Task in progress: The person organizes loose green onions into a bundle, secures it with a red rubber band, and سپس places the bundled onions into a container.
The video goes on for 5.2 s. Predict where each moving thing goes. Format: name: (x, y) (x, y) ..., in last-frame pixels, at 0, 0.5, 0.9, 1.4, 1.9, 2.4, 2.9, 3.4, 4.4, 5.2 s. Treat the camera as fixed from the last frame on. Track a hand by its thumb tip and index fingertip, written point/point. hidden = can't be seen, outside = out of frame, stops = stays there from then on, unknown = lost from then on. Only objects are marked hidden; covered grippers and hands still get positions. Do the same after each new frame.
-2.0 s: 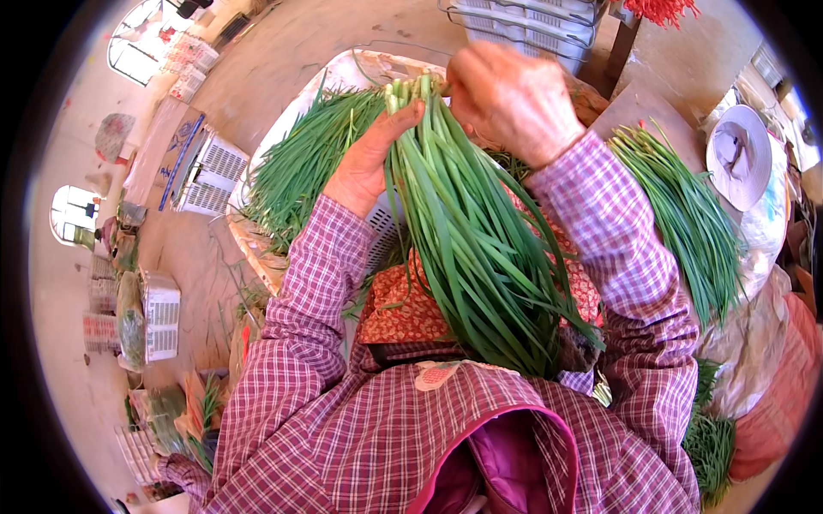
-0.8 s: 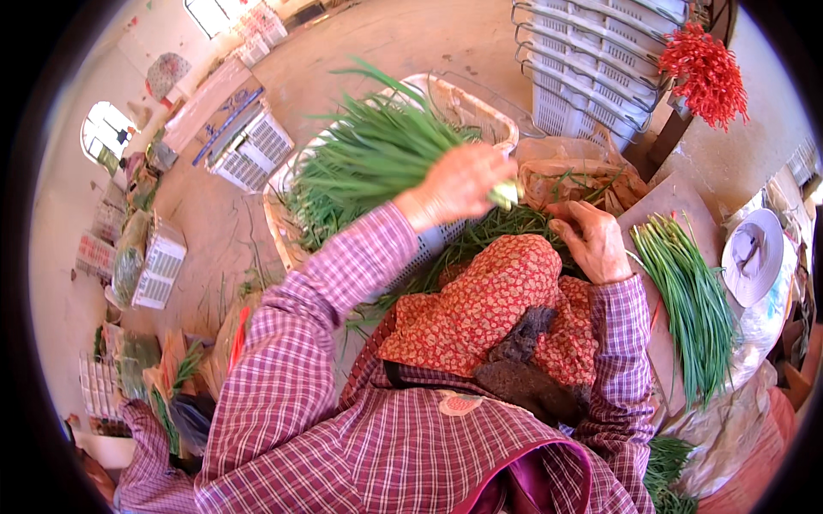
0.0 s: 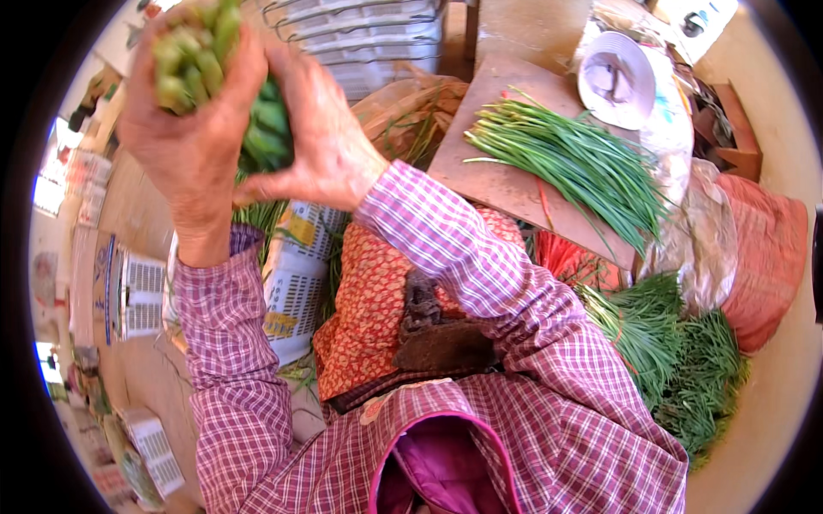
bunch of green onions: (238, 103) (621, 65) (565, 120) (569, 104) (531, 114) (545, 137) (552, 147) (569, 153) (561, 148) (564, 147)
red tie band: (544, 203) (544, 203) (544, 203) (544, 203) (544, 203) (544, 203) (544, 203) (529, 189) (547, 131) (558, 173)
left hand: (254, 40)/(220, 18) (600, 12)/outside (540, 77)/(531, 65) (516, 133)/(527, 93) (467, 130)/(475, 107) (522, 174)/(553, 98) (505, 161)/(540, 107) (509, 153)/(542, 106) (508, 153)/(538, 110) (505, 151)/(532, 108)
right hand: (244, 200)/(274, 39) (624, 113)/(650, 44) (559, 159)/(571, 98) (574, 144)/(585, 98) (546, 152)/(546, 91) (539, 174)/(544, 102) (551, 163)/(566, 107) (538, 221)/(530, 211) (563, 96)/(563, 98) (550, 230)/(545, 198)

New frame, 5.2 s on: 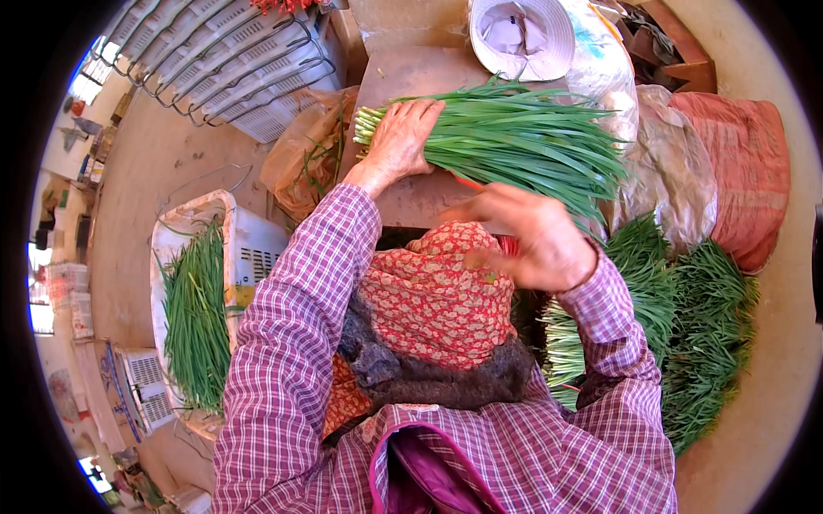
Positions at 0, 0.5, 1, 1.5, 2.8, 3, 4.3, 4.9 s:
bunch of green onions: (489, 135) (487, 136) (489, 137) (478, 140) (486, 155) (477, 158) (505, 177) (496, 183)
red tie band: (468, 184) (455, 151) (457, 147) (452, 122) (452, 172) (446, 175) (460, 146) (463, 173)
left hand: (428, 159)/(441, 104) (430, 156)/(441, 105) (435, 158)/(444, 104) (426, 166)/(439, 107) (441, 117)/(436, 122) (415, 87)/(402, 90) (456, 144)/(447, 137) (452, 152)/(457, 149)
right hand: (476, 252)/(458, 220) (449, 171)/(455, 163) (446, 168)/(454, 160) (456, 107)/(463, 96) (459, 155)/(457, 147) (450, 157)/(449, 150) (462, 201)/(470, 190) (461, 170)/(473, 169)

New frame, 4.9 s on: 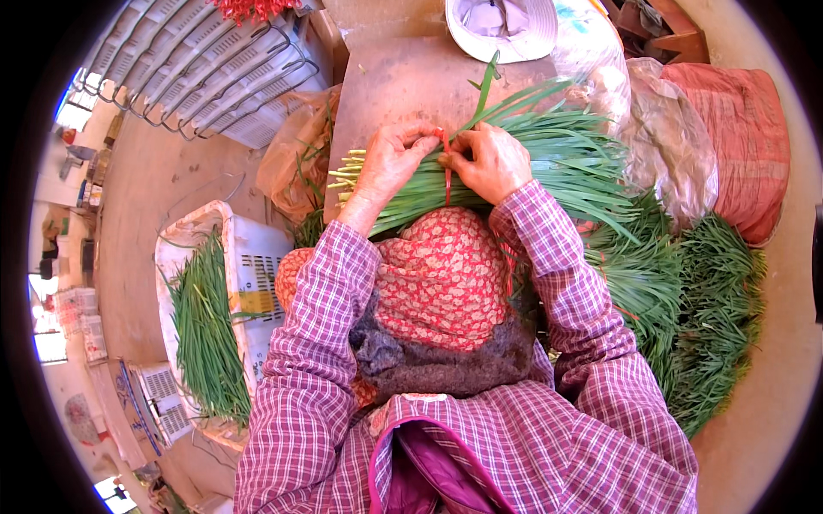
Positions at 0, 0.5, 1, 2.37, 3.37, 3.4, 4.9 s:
bunch of green onions: (482, 167) (484, 166) (483, 173) (491, 168) (476, 148) (480, 146) (310, 158)
red tie band: (447, 161) (448, 166) (451, 169) (451, 169) (426, 122) (441, 132) (360, 107)
left hand: (436, 141)/(440, 137) (438, 156)/(440, 146) (450, 194)/(447, 153) (449, 192)/(445, 157) (445, 181)/(426, 111) (445, 182)/(428, 111) (348, 177)/(403, 179)
right hand: (445, 157)/(457, 155) (447, 164)/(459, 161) (493, 152)/(503, 149) (449, 152)/(461, 150) (440, 118)/(441, 116) (448, 114)/(448, 115) (373, 5)/(351, 16)

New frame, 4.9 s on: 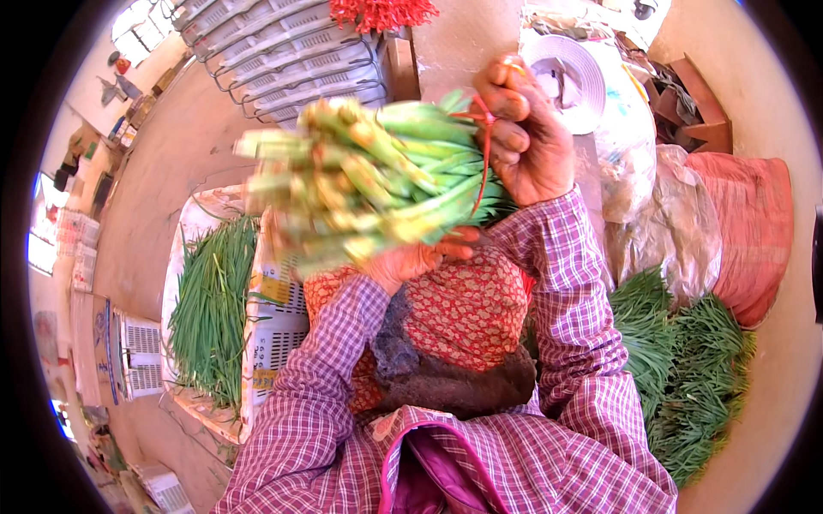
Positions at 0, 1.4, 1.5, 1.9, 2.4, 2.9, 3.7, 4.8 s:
bunch of green onions: (405, 167) (462, 87) (468, 91) (484, 104) (523, 196) (525, 179) (517, 187) (545, 191)
red tie band: (486, 141) (475, 136) (478, 135) (483, 155) (504, 182) (502, 171) (498, 181) (508, 191)
left hand: (413, 196)/(461, 211) (480, 130)/(466, 99) (486, 123)/(472, 92) (492, 140)/(481, 111) (513, 177)/(488, 131) (439, 211)/(468, 130) (480, 212)/(481, 165) (494, 217)/(502, 167)
right hand: (517, 75)/(501, 76) (497, 102)/(491, 109) (507, 94)/(500, 101) (513, 132)/(508, 130) (527, 189)/(520, 188) (511, 114)/(509, 118) (510, 127)/(506, 133) (535, 173)/(518, 177)

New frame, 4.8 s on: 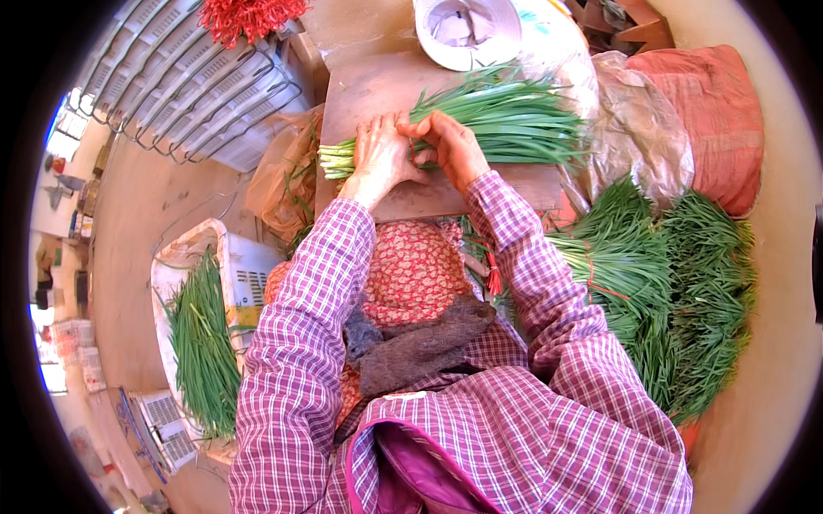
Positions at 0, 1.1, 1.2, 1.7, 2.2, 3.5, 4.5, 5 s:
bunch of green onions: (457, 131) (433, 127) (393, 118) (202, 281) (167, 319) (140, 351) (177, 314) (172, 323)
red tie band: (411, 144) (397, 170) (369, 166) (234, 280) (216, 300) (167, 332) (167, 304) (191, 289)
gray-brown cloth: (411, 344) (411, 344) (411, 344) (411, 344) (240, 258) (245, 254) (282, 324) (202, 189)
left hand: (418, 175)/(408, 124) (397, 182)/(351, 106) (362, 202)/(301, 122) (176, 296)/(191, 262) (173, 314)/(171, 299) (138, 369)/(137, 346) (156, 334)/(160, 307) (166, 315)/(174, 294)
right hand: (433, 116)/(417, 127) (404, 136)/(398, 125) (373, 138)/(369, 125) (314, 286)/(288, 224) (252, 256)/(239, 211) (288, 237)/(266, 225) (249, 256)/(231, 273) (210, 294)/(192, 275)

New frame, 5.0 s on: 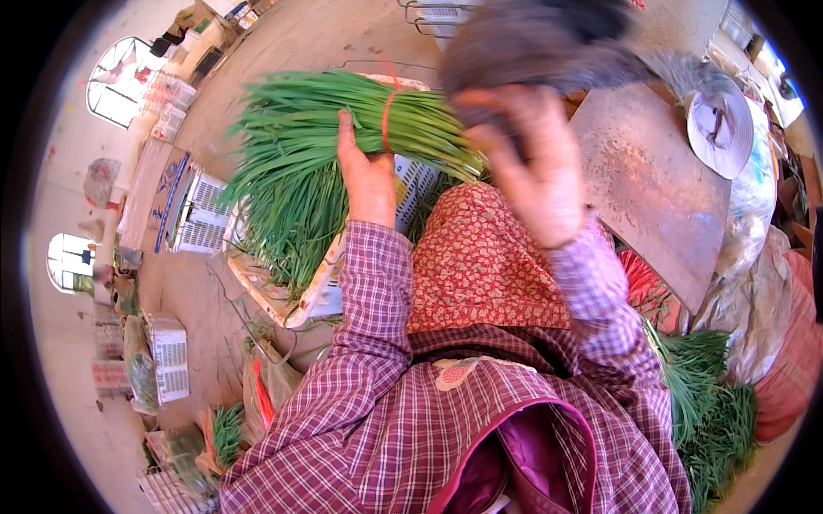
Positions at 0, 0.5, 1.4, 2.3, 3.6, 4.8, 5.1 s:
bunch of green onions: (354, 125) (326, 102) (765, 391) (660, 416) (707, 387) stops
red tie band: (387, 116) (389, 108) (675, 343) (628, 397) hidden hidden hidden
gray-brown cloth: (547, 58) (502, 217) (493, 301) stops
red tie band: hidden hidden hidden hidden hidden (677, 336) (686, 191)
left hand: (342, 114)/(360, 105) (330, 100)/(329, 93) (728, 359)/(740, 317) (629, 153)/(627, 158) (453, 154)/(460, 152) (442, 169)/(448, 162) (381, 188)/(385, 177)
right hand: (474, 137)/(472, 105) (521, 258)/(514, 243) (696, 344)/(704, 320) (640, 407)/(637, 404) (707, 296)/(706, 289) (693, 325)/(686, 313) (685, 185)/(678, 178)

